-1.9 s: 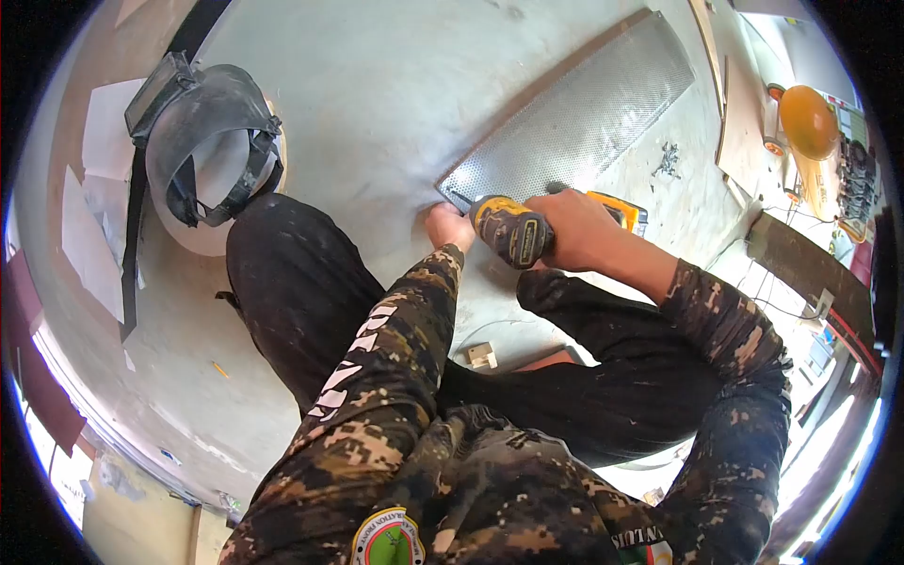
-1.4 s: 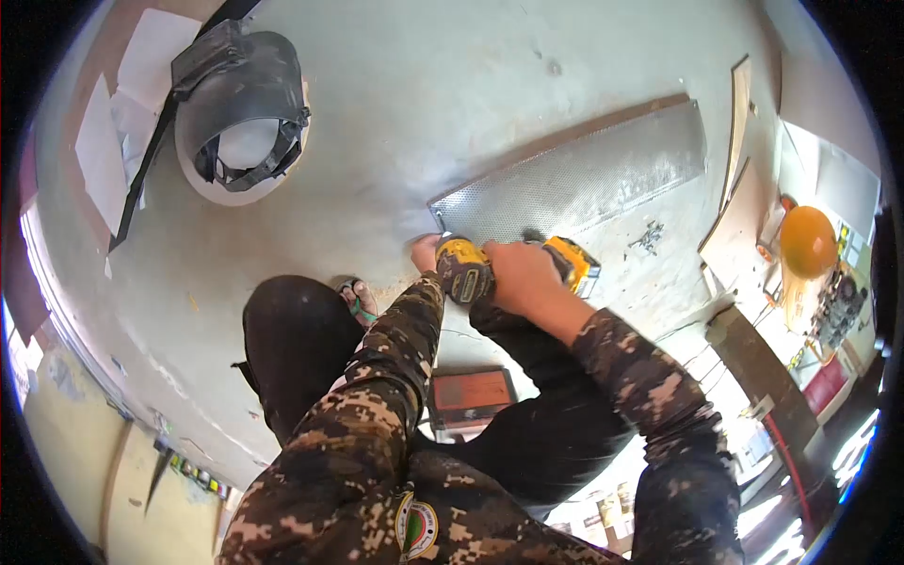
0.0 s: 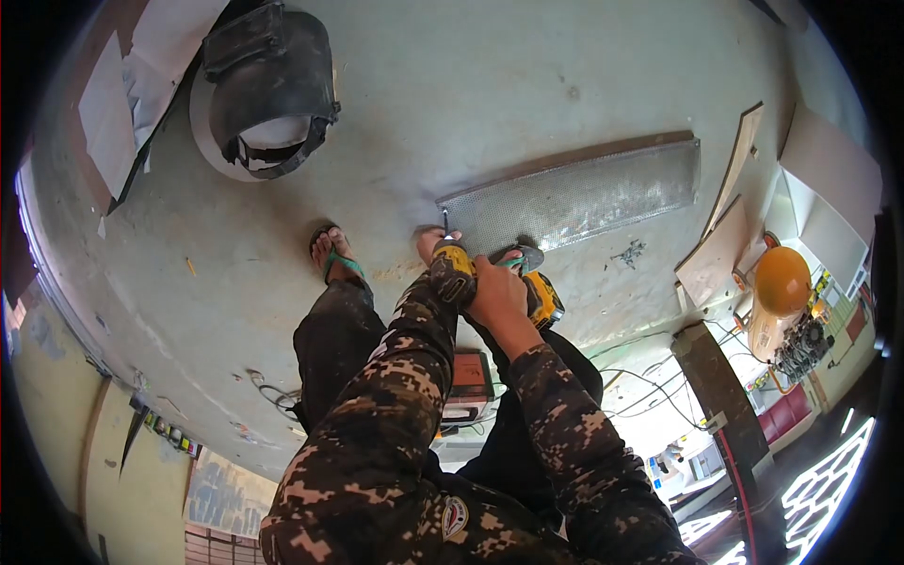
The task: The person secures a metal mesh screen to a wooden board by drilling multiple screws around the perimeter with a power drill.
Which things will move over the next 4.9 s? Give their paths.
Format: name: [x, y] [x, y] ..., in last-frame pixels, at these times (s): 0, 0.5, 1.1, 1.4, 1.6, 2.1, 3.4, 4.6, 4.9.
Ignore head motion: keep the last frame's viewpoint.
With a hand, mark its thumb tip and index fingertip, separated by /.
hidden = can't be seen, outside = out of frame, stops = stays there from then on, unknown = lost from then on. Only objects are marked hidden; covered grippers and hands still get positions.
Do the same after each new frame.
yellow and black cordless drill: [459, 275] [464, 278] [459, 266] [462, 272] [493, 281] [636, 299] [574, 346] [591, 343] [591, 343]
left hand: [457, 234]/[446, 238] [456, 233]/[444, 240] [459, 232]/[450, 240] [460, 232]/[444, 245] [455, 229]/[446, 237] [455, 205]/[438, 194] [516, 259]/[542, 213] [544, 271]/[548, 257] [568, 258]/[562, 255]
right hand: [464, 291]/[480, 271] [465, 293]/[480, 273] [463, 286]/[478, 266] [466, 287]/[479, 266] [487, 290]/[491, 265] [590, 273]/[597, 268] [539, 320]/[559, 314] [609, 259]/[612, 258] [605, 261]/[607, 259]

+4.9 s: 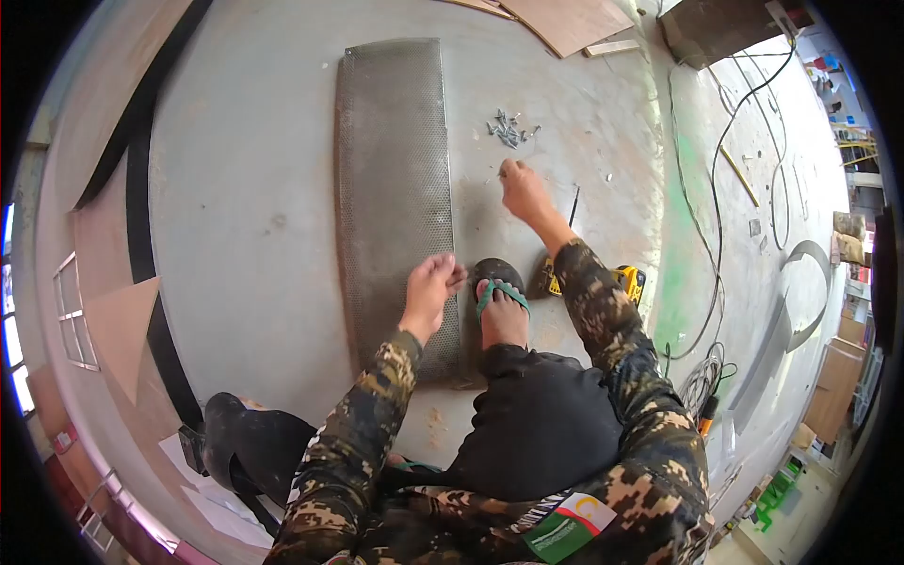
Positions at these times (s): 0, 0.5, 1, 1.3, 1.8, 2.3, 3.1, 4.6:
yellow and black cordless drill: [559, 278] [559, 278] [559, 278] [559, 278] [568, 273] [575, 254] [503, 381] [413, 367]
handful of small screws: [507, 129] [506, 124] [532, 153] [473, 267] [467, 303] [422, 372] [379, 376] hidden
left hand: [452, 255]/[458, 256] [452, 246]/[466, 258] [451, 258]/[462, 268] [458, 236]/[475, 242] [468, 296]/[481, 289] [440, 355]/[445, 350] [352, 351]/[359, 348] [336, 334]/[343, 330]
right hand: [502, 180]/[502, 174] [505, 140]/[505, 123] [520, 161]/[521, 150] [474, 270]/[465, 252] [577, 292]/[583, 247] [568, 278]/[582, 275] [536, 396]/[492, 337] [462, 391]/[425, 343]

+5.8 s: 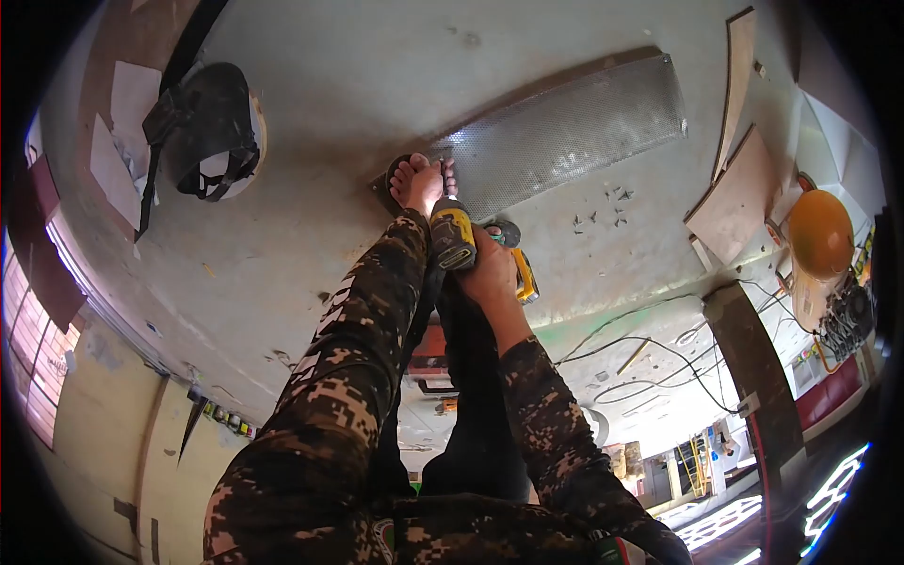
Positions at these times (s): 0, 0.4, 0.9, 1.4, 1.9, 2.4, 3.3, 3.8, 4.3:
yellow and black cordless drill: [456, 237] [452, 228] [451, 230] [451, 226] [451, 225] [449, 219] [451, 213] stops
left hand: [440, 156]/[450, 163] [438, 152]/[448, 158] [436, 153]/[447, 159] [440, 152]/[453, 156] [443, 154]/[450, 160] [417, 178]/[415, 178] [408, 178]/[413, 186] stops
right hand: [455, 257]/[466, 227] [452, 250]/[465, 220] [452, 249]/[463, 220] [451, 248]/[463, 218] [451, 244]/[466, 215] [454, 243]/[469, 217] [445, 239]/[465, 218] stops

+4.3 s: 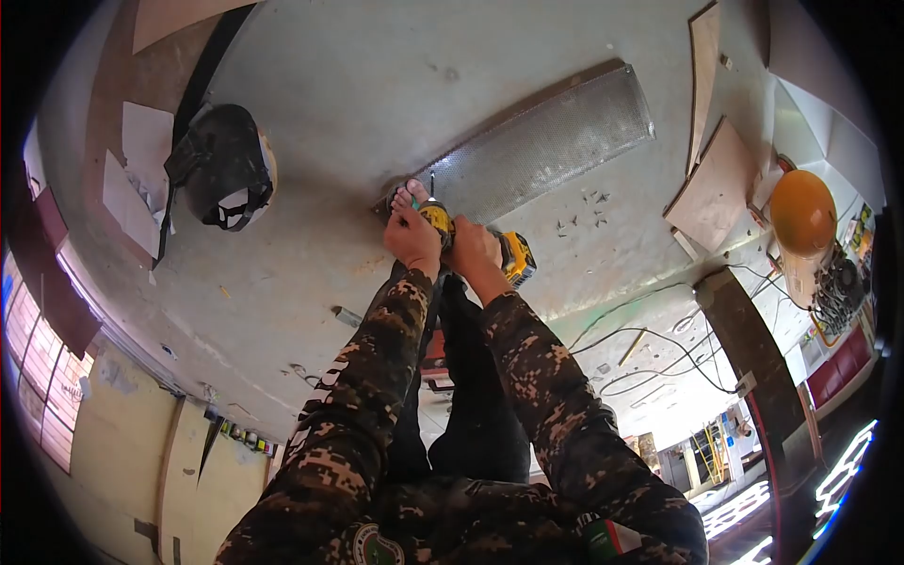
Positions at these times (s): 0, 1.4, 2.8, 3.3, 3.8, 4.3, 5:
yellow and black cordless drill: [442, 227] [442, 223] [571, 313] [577, 304] [574, 284] [572, 270] [517, 211]
handful of small screws: hidden hidden [488, 237] [497, 229] [495, 202] [499, 193] hidden
left hand: [405, 200]/[409, 211] [401, 203]/[410, 209] [503, 223]/[508, 222] [503, 204]/[502, 204] [490, 171]/[485, 172] [497, 161]/[495, 168] [485, 144]/[499, 144]
right hand: [446, 247]/[458, 230] [453, 242]/[460, 225] [556, 332]/[563, 309] [561, 321]/[565, 299] [556, 305]/[560, 281] [556, 290]/[558, 264] [519, 231]/[528, 201]

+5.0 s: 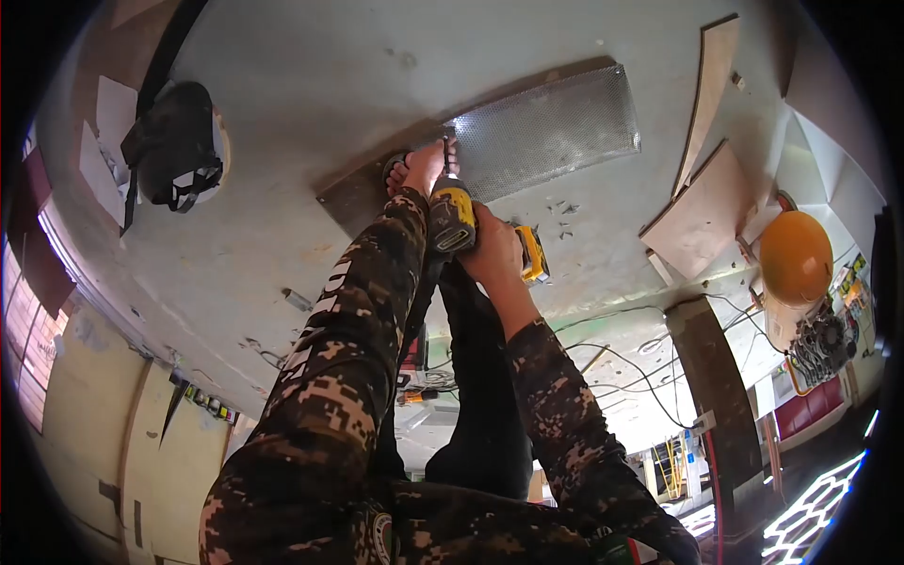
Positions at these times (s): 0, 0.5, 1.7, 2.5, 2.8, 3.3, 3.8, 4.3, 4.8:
yellow and black cordless drill: [456, 219] [456, 210] [462, 194] [463, 187] [463, 187] [464, 186] [463, 186] [500, 242] [564, 339]
left hand: [442, 138]/[457, 138] [440, 134]/[458, 135] [448, 159]/[432, 160] [446, 157]/[431, 163] [444, 159]/[433, 166] [447, 155]/[438, 164] [450, 158]/[440, 166] [448, 204]/[459, 202] [541, 251]/[540, 247]
right hand: [455, 241]/[471, 208] [453, 229]/[469, 198] [452, 210]/[472, 199] [463, 205]/[480, 191] [470, 207]/[481, 193] [459, 204]/[476, 190] [459, 203]/[474, 189] [503, 262]/[505, 225] [542, 352]/[552, 334]

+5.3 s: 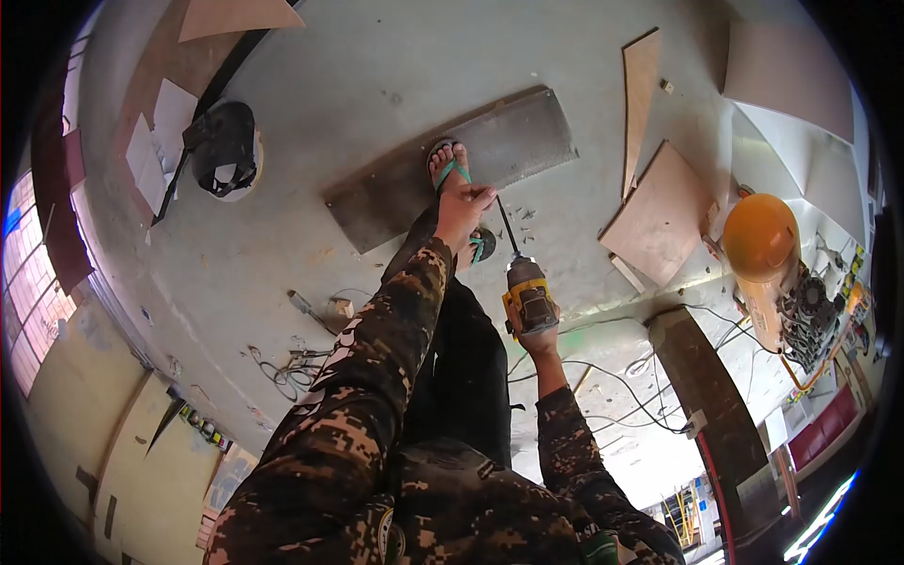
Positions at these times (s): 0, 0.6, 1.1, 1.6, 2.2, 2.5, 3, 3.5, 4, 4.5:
yellow and black cordless drill: [530, 297] [513, 313] [448, 305] [418, 284] [403, 281] [409, 282] [413, 287] [440, 286] [472, 268] [442, 201]
handful of small screws: hidden hidden [396, 243] [360, 231] [347, 223] [354, 224] [358, 227] [373, 238] hidden hidden
left hand: [494, 190]/[493, 192] [450, 204]/[457, 217] [386, 226]/[393, 228] [352, 217]/[358, 218] [342, 205]/[345, 210] [347, 206]/[350, 210] [348, 210]/[353, 215] [370, 213]/[370, 224] [419, 207]/[420, 223] [415, 182]/[424, 188]
right hand: [509, 309]/[518, 296] [489, 324]/[495, 307] [435, 319]/[445, 301] [402, 298]/[411, 281] [392, 294]/[395, 276] [397, 294]/[402, 276] [400, 301]/[406, 282] [421, 299]/[432, 283] [452, 279]/[467, 265] [437, 214]/[448, 203]

